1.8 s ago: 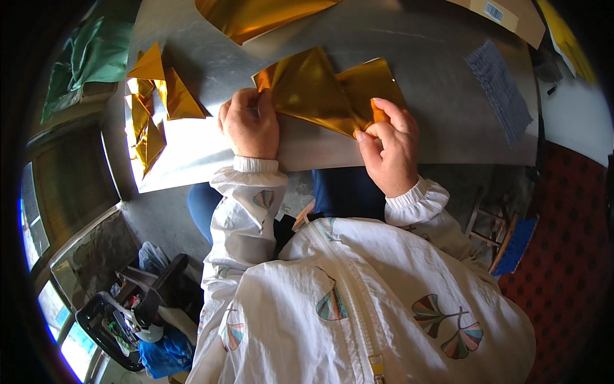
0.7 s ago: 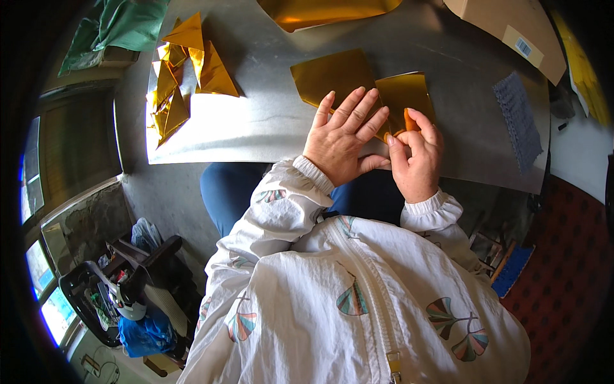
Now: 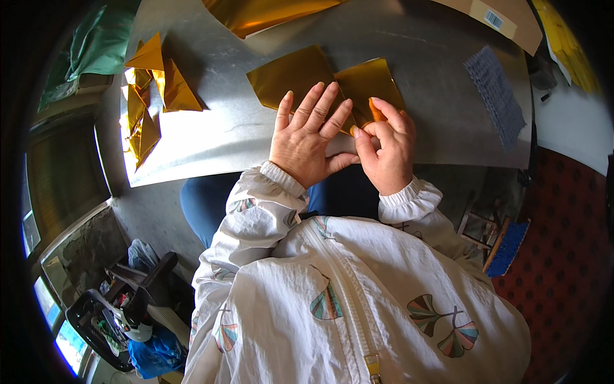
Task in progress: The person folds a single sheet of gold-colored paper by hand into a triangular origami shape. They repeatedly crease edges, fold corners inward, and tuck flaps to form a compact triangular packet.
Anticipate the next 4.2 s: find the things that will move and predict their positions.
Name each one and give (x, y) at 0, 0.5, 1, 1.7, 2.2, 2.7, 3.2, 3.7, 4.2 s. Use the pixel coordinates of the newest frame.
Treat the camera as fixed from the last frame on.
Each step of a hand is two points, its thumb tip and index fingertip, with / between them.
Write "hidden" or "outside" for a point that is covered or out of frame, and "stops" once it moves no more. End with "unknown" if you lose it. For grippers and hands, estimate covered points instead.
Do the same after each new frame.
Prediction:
right hand: (358, 132)/(368, 134) (360, 131)/(369, 133) (360, 129)/(368, 130) (359, 127)/(367, 129) (359, 127)/(367, 130) (370, 151)/(367, 128) (360, 159)/(357, 130) (361, 162)/(359, 133) (347, 163)/(352, 130)

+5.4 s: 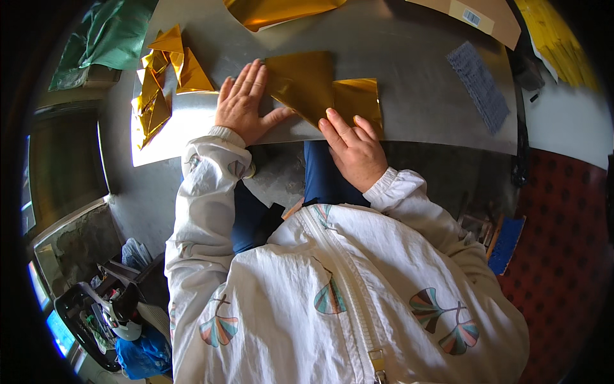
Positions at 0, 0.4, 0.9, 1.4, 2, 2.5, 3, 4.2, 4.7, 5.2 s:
partly folded gold foil paper sheet: (322, 92) (316, 111) (330, 79) (332, 86) (339, 88) (343, 82) (343, 89) (337, 85) (327, 92) (325, 96)
left hand: (296, 114)/(267, 64) (308, 135)/(277, 74) (327, 160)/(339, 113) (325, 139)/(336, 124) (319, 132)/(323, 117) (316, 119)/(314, 102) (301, 108)/(310, 95) (322, 157)/(318, 106) (301, 117)/(293, 95) (295, 101)/(282, 78)
right hand: (334, 145)/(322, 122) (338, 142)/(326, 127) (358, 89)/(361, 86) (357, 124)/(347, 101) (355, 139)/(348, 108) (359, 114)/(358, 109) (350, 130)/(352, 111) (338, 139)/(339, 110) (328, 96)/(328, 70) (329, 95)/(334, 75)

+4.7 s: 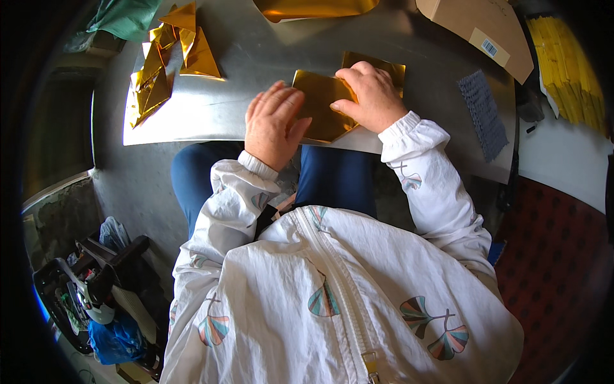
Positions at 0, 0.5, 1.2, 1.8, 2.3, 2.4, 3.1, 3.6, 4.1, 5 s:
partly folded gold foil paper sheet: (336, 98) (333, 101) (336, 109) (342, 112) (332, 118) (325, 120) (297, 125) (289, 116) stops
left hand: (306, 119)/(301, 95) (302, 102)/(293, 75) (297, 102)/(303, 95) (324, 116)/(323, 95) (312, 147)/(329, 111) (304, 145)/(324, 111) (320, 153)/(330, 134) (311, 128)/(308, 121) (306, 103)/(299, 103) (299, 110)/(291, 110)
right hand: (336, 102)/(341, 76) (337, 100)/(345, 81) (353, 97)/(345, 93) (345, 105)/(356, 103) (384, 119)/(386, 93) (387, 115)/(381, 90) (347, 162)/(343, 137) (348, 118)/(349, 108) (350, 113)/(357, 112) (351, 115)/(359, 114)

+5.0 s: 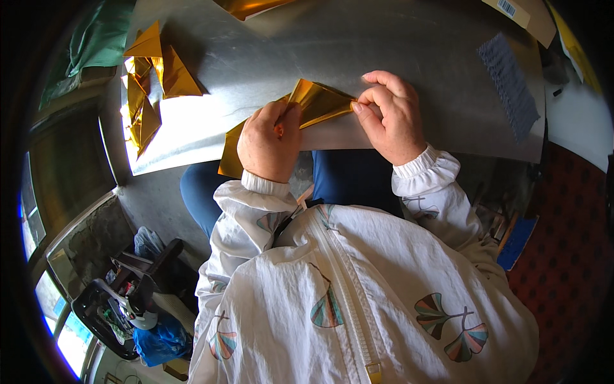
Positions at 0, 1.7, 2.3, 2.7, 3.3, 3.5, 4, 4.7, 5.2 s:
partly folded gold foil paper sheet: (288, 117) (288, 115) (285, 120) (278, 124) stops
left hand: (296, 109)/(287, 110) (294, 106)/(286, 112) (296, 103)/(280, 99) (279, 124)/(253, 104) (275, 138)/(272, 117) (278, 139)/(279, 117) (279, 140)/(282, 119) (272, 147)/(287, 133) (294, 162)/(288, 127)
right hand: (356, 105)/(365, 102) (357, 100)/(367, 102) (342, 109)/(312, 100) (348, 104)/(313, 97) (348, 102)/(310, 98) (349, 103)/(307, 101) (347, 107)/(300, 103) (339, 115)/(302, 114) (335, 121)/(303, 119)

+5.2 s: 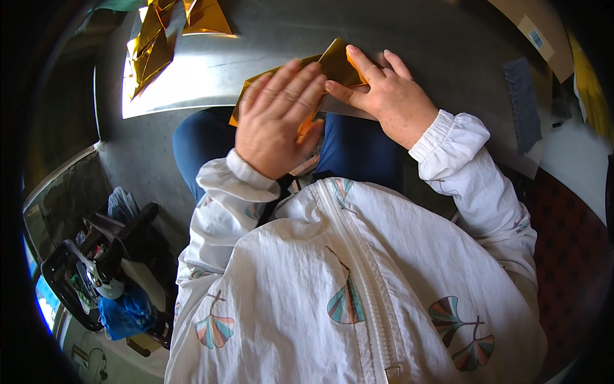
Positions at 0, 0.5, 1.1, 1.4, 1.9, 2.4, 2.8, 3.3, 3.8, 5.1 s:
partly folded gold foil paper sheet: (307, 84) (303, 91) (304, 88) (305, 87) (313, 77) (298, 60) (372, 23) (363, 67) (344, 60) (331, 64)
left hand: (313, 126)/(317, 86) (324, 152)/(308, 98) (329, 133)/(324, 82) (327, 134)/(323, 83) (313, 125)/(323, 79) (249, 79)/(245, 47) (337, 82)/(350, 46) (314, 82)/(335, 66) (315, 79)/(331, 70) (321, 87)/(331, 75)
right hand: (362, 93)/(330, 84) (362, 95)/(329, 87) (372, 96)/(336, 84) (404, 105)/(380, 81) (341, 115)/(335, 72) (302, 77)/(300, 61) (372, 46)/(364, 43) (398, 121)/(408, 80) (382, 76)/(381, 68) (360, 43)/(368, 42)

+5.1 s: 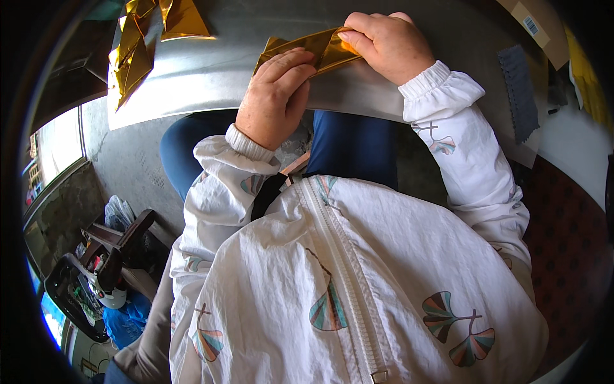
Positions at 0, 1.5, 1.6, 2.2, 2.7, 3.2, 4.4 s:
partly folded gold foil paper sheet: (312, 56) (325, 47) stops
left hand: (303, 81)/(312, 68) (312, 98)/(329, 60) (312, 98)/(328, 60) (309, 97)/(323, 61) (308, 99)/(322, 62) (323, 102)/(330, 61) (314, 74)/(312, 57)
right hand: (342, 32)/(350, 30) (376, 27)/(387, 33) (376, 26)/(388, 32) (375, 28)/(386, 33) (374, 30)/(381, 33) (380, 32)/(386, 36) (396, 45)/(401, 46)

